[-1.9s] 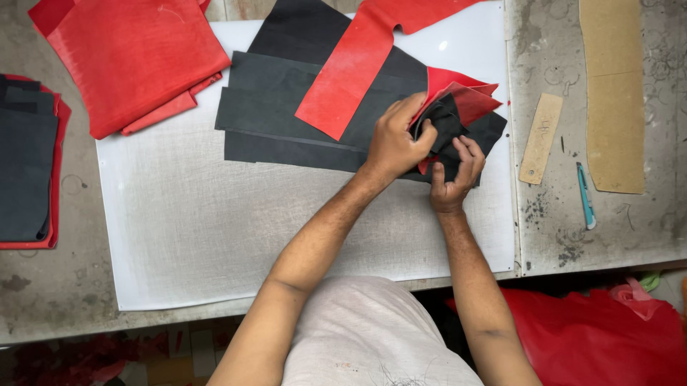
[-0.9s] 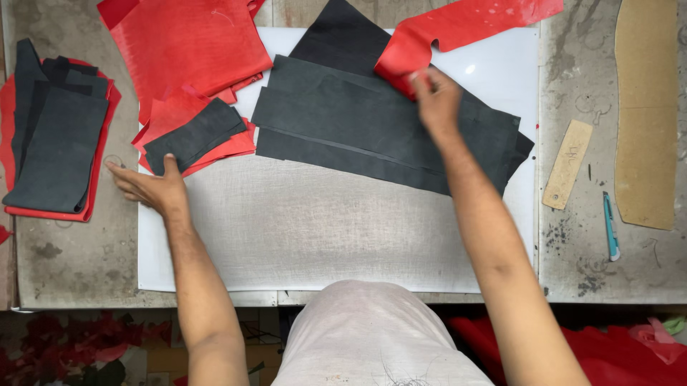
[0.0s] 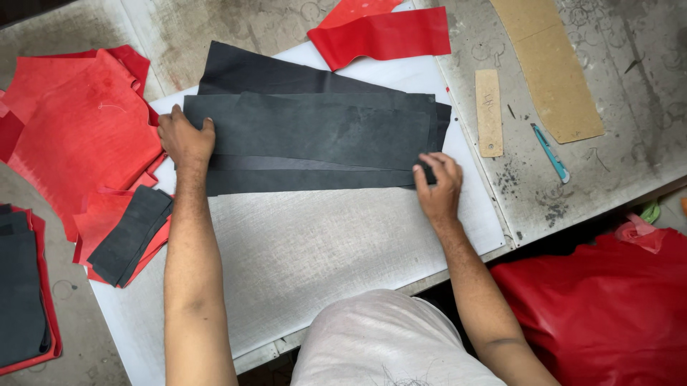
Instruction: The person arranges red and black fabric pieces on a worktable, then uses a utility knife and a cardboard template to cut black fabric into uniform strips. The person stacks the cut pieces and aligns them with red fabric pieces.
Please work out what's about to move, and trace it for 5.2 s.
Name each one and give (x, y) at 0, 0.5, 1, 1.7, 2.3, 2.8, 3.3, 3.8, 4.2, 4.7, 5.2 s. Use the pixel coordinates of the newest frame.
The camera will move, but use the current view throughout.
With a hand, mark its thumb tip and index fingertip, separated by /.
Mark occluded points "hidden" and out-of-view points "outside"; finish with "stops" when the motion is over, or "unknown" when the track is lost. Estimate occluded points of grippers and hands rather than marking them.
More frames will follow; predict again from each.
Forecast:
wide black fabric panels: (295, 77) (295, 77) (328, 145) (263, 239) (278, 252) (287, 237) stops
narrow black fabric panels: (311, 131) (327, 124) (333, 115) (259, 211) (279, 227) (281, 228) (304, 210) (304, 228) (102, 298) (110, 299) (110, 299)
left hand: (212, 119)/(187, 108) (216, 116)/(201, 109) (230, 93)/(185, 85) (154, 254)/(126, 239) (187, 283)/(162, 277) (240, 243)/(217, 228) (243, 247)/(220, 239) (239, 258)/(226, 254) (4, 349)/outside (228, 295)/(187, 280) (228, 288)/(189, 271)
right hand: (414, 169)/(423, 154) (429, 153)/(441, 156) (430, 158)/(448, 147) (399, 186)/(409, 152) (394, 197)/(395, 179) (384, 207)/(386, 189) (393, 209)/(395, 194) (389, 213)/(393, 197) (353, 225)/(350, 201) (338, 234)/(340, 196) (353, 222)/(356, 190)

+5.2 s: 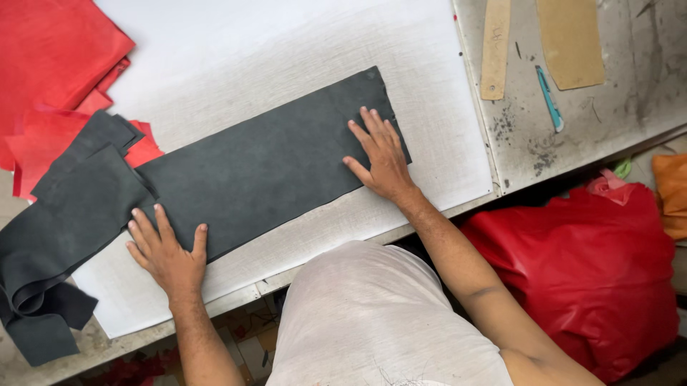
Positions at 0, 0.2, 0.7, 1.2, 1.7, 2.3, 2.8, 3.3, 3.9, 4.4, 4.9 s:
small cardboard template: (495, 48) (495, 48) (495, 48) (494, 44) (406, 89) (371, 134) (369, 137) (366, 137) (361, 135) stops
teal utility knife: (550, 99) (550, 99) (550, 99) (550, 99) (550, 99) (550, 99) (550, 99) (550, 99) (550, 99) (547, 90) (481, 130)
left hand: (205, 227)/(157, 207) (204, 224)/(154, 207) (204, 225)/(153, 208) (210, 227)/(159, 211) (270, 182)/(253, 161) (349, 133)/(349, 101) (348, 134)/(347, 98) (343, 127)/(344, 99) (365, 131)/(342, 98) (361, 134)/(338, 100) (339, 137)/(336, 99)
right hand: (345, 161)/(351, 125) (366, 148)/(370, 116) (444, 99)/(447, 85) (479, 91)/(507, 70) (422, 124)/(419, 120) (435, 164)/(437, 151) (397, 185)/(400, 175) (397, 182)/(399, 173) (450, 146)/(451, 138) (540, 107)/(548, 94) (483, 140)/(484, 110)

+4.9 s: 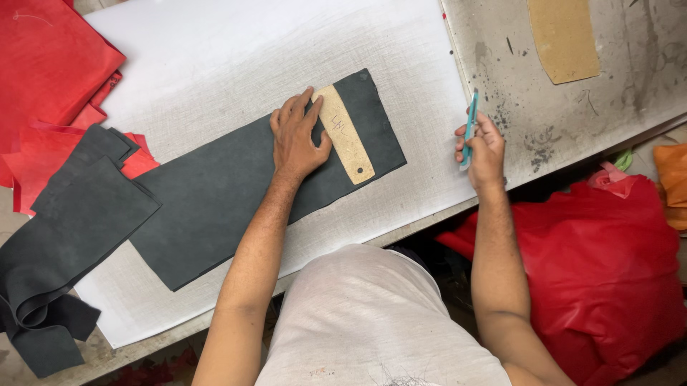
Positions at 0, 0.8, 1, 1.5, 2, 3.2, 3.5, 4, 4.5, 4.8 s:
wide black fabric panels: (252, 184) (252, 184) (252, 184) (252, 184) (252, 184) (252, 184) (252, 184) (252, 184) (234, 192) (259, 185)
small cardboard template: (343, 134) (343, 134) (343, 134) (343, 134) (343, 134) (343, 134) (343, 134) (343, 134) (372, 95) (374, 106)
teal utility knife: (469, 129) (414, 144) (412, 143) (380, 134) (355, 101) (449, 145) (462, 108) (467, 142) stops
long black fabric offcuts: hidden hidden hidden hidden hidden (381, 126) (363, 38) (327, 36) stops
left hand: (323, 137)/(319, 99) (327, 138)/(319, 99) (327, 139)/(318, 100) (338, 138)/(321, 97) (350, 146)/(324, 98) (368, 97)/(359, 88) (344, 14)/outside (147, 242)/(113, 248) (142, 247)/(129, 249) (158, 265)/(136, 215)
right hand: (470, 138)/(472, 107) (412, 151)/(411, 136) (412, 150)/(411, 136) (379, 144)/(380, 124) (353, 105)/(351, 85) (447, 146)/(446, 130) (462, 117)/(465, 100) (361, 160)/(370, 137) (348, 137)/(366, 108) (332, 157)/(338, 147)

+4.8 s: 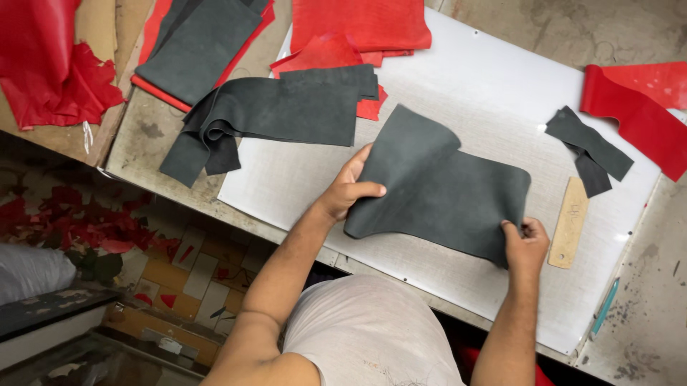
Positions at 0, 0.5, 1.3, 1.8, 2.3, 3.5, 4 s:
wide black fabric panels: (440, 193) (437, 113) (447, 110) stops
narrow black fabric panels: (263, 113) (263, 113) (333, 243) (397, 227) (425, 205) (413, 191) (417, 202)
left hand: (378, 189)/(385, 143) (312, 70)/(306, 32) (329, 232)/(345, 229) (305, 189)/(322, 192) (358, 209)/(346, 180) (319, 155)/(318, 136) (315, 165)/(307, 153)
right hand: (505, 221)/(514, 218) (520, 165)/(551, 151) (373, 254)/(372, 242) (483, 257)/(483, 250) (490, 223)/(502, 211) (495, 232)/(504, 229) (507, 243)/(512, 243)

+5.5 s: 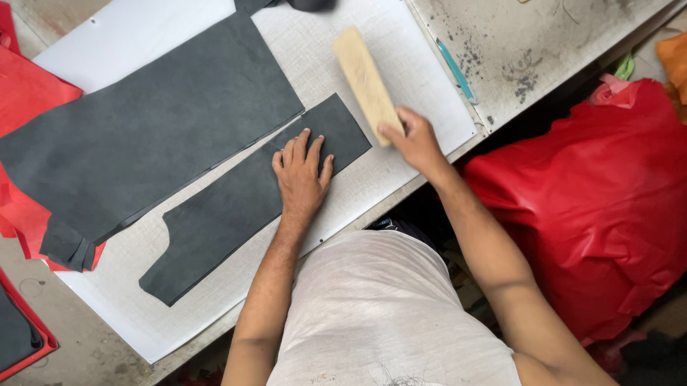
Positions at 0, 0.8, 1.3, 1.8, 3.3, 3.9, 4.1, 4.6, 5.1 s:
small cardboard template: (368, 87) (309, 157) stops
teal utility knife: (456, 71) (456, 71) (456, 71) (439, 64) hidden (445, 61) stops
long black fabric offcuts: (306, 4) (306, 4) (306, 4) (306, 4) (306, 4) (306, 4) (306, 4) outside outside
short black fabric offcuts: hidden hidden hidden hidden hidden (351, 114) (355, 134) (361, 183) (368, 184)
left hand: (331, 159)/(320, 138) (300, 164)/(299, 140) (305, 163)/(300, 138) (306, 166)/(296, 134) (326, 166)/(301, 135) (355, 112)/(339, 107) (343, 110)/(341, 100) (243, 12)/(216, 1) outside
right hand: (379, 126)/(379, 118) (340, 192)/(342, 166) (426, 113)/(432, 101) (448, 79)/(453, 66) (360, 186)/(352, 171) (395, 86)/(408, 48) (385, 136)/(375, 122) (355, 169)/(351, 157) (375, 196)/(372, 169)

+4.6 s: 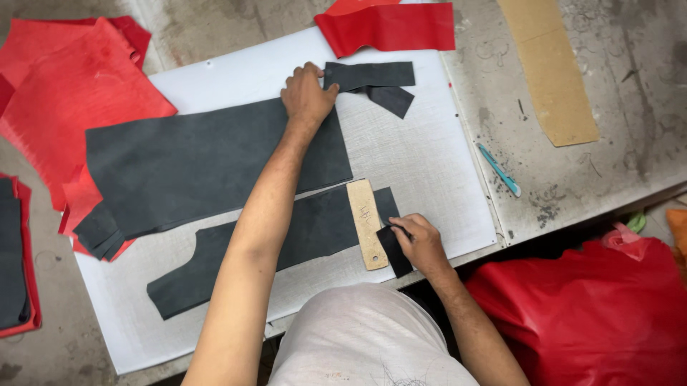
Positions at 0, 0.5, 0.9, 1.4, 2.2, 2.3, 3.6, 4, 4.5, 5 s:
wide black fabric panels: (215, 163) (215, 163) (215, 163) (215, 163) (215, 163) (215, 163) (215, 163) (215, 163) (212, 176) (196, 175)
narrow black fabric panels: (290, 236) (290, 236) (290, 236) (290, 236) (253, 220) (247, 224) (195, 67) (179, 68) (208, 129) (199, 126)
small cardboard template: (367, 224) (367, 224) (367, 224) (334, 231) (353, 164) stops
long black fabric offcuts: (374, 81) (374, 86) (168, 105) outside stops
short black fabric offcuts: (393, 244) (395, 250) (458, 227) (449, 223) stops
left hand: (336, 87)/(320, 75) (371, 71)/(358, 64) (164, 89)/(125, 55) (28, 301)/outside (134, 272)/(124, 272) (122, 274)/(112, 276) (72, 98)/(57, 99) (28, 80)/(21, 81) (95, 157)/(53, 150) (75, 150)/(60, 147)
right hand: (391, 230)/(390, 218) (401, 261)/(405, 235) (466, 215)/(468, 199) (338, 243)/(345, 212) (335, 201)/(351, 173) (330, 208)/(345, 192) (293, 43)/(299, 35) (284, 33)/(289, 33) (299, 117)/(314, 99) (278, 110)/(282, 100)

